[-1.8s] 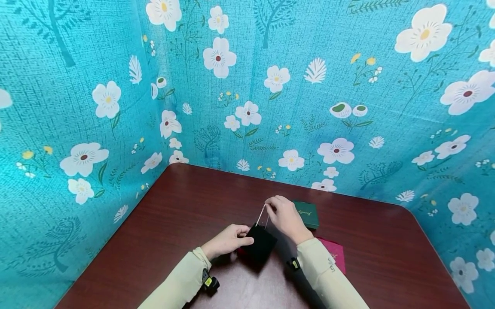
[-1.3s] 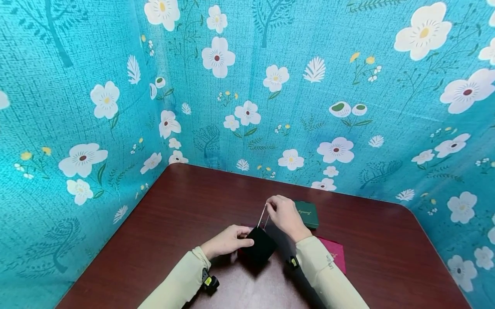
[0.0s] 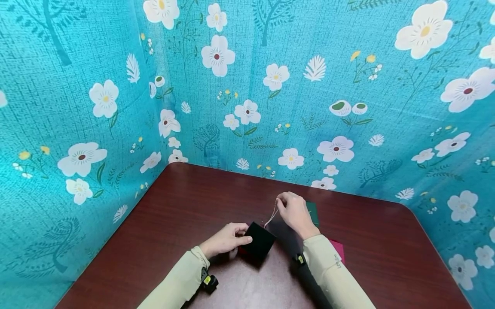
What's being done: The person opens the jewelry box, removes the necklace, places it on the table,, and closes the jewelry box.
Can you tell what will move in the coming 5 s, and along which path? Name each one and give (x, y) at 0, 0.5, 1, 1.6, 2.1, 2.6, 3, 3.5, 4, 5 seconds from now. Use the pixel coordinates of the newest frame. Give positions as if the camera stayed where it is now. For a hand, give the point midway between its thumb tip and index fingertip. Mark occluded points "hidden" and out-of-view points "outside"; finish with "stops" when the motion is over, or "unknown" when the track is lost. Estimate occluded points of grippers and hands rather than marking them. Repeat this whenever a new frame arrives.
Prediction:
black velvet insert pad: (258, 241) (256, 239) (254, 235) (251, 231) stops
thin chain necklace: (272, 214) (272, 211) (270, 212) hidden hidden hidden hidden (297, 225) (290, 224) (283, 227)
left hand: (254, 241) (253, 239) (247, 236) (243, 232) stops
right hand: (281, 200) (283, 195) (284, 190) (288, 183) (295, 178) (295, 181) (295, 194) (297, 206) (291, 202) (290, 200)

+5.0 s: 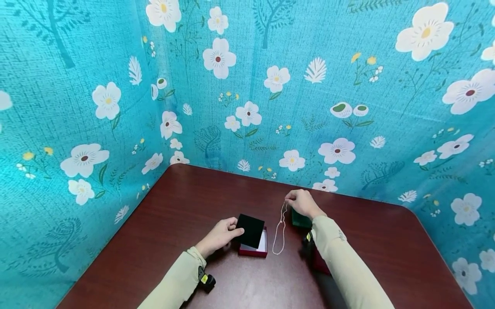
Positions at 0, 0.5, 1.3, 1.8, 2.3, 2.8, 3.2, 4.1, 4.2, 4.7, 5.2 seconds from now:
black velvet insert pad: (250, 232) (250, 231) (250, 232) (252, 231) (251, 231) (254, 228) (259, 227) (258, 234) (258, 235) stops
thin chain necklace: (281, 227) (280, 227) (283, 213) stops
left hand: (242, 232) (242, 232) (242, 233) (244, 234) (244, 233) (248, 229) (249, 229) (251, 239) stops
right hand: (291, 201) (292, 200) (292, 195) (283, 209) (263, 222) (266, 220) (271, 219) (268, 225) (267, 226) (264, 226) (263, 229)

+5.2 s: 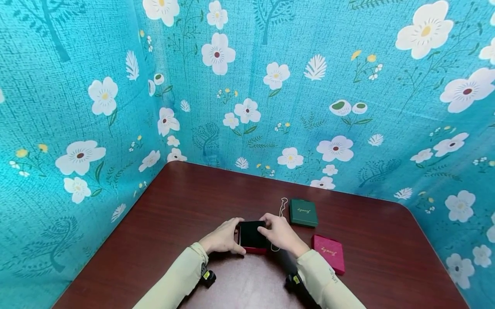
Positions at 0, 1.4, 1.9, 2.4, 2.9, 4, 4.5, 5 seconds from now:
right hand: (262, 227) (261, 230) (261, 232) (261, 233) (261, 233) (255, 238) (261, 241) (277, 238)

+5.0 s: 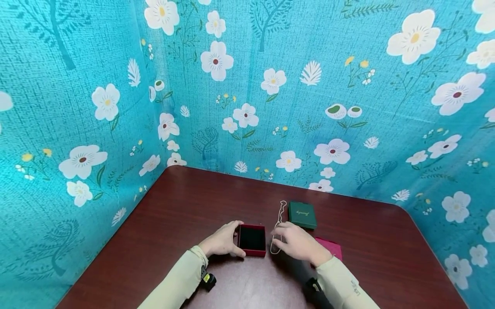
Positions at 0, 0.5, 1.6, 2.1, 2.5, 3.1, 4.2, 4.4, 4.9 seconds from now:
red box lid with gold lettering: (331, 250) (331, 250) (331, 250) (323, 251) (321, 249) (310, 243) (288, 236) (284, 235) (273, 234)
right hand: (276, 240) (300, 235) (333, 256) (333, 260) (331, 256) (321, 251) (298, 243) (294, 243) (283, 241)

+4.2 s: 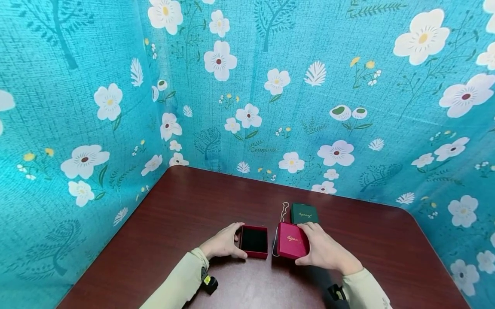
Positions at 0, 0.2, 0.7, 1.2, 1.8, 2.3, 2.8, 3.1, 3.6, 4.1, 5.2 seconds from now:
red box lid with gold lettering: (292, 240) (288, 239) (276, 238) (268, 238) (260, 239) (256, 240) stops
right hand: (300, 246) (297, 246) (285, 243) (277, 243) (268, 244) stops

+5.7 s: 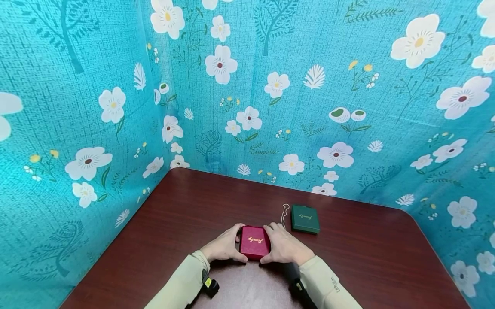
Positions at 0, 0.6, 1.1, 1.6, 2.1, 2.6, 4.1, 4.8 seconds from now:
left hand: (251, 244) (251, 244) (251, 244) (251, 245) (251, 245) (249, 243) (263, 222) (286, 216)
right hand: (265, 246) (265, 246) (265, 246) (264, 248) (265, 248) (263, 247) (293, 229) (309, 225)

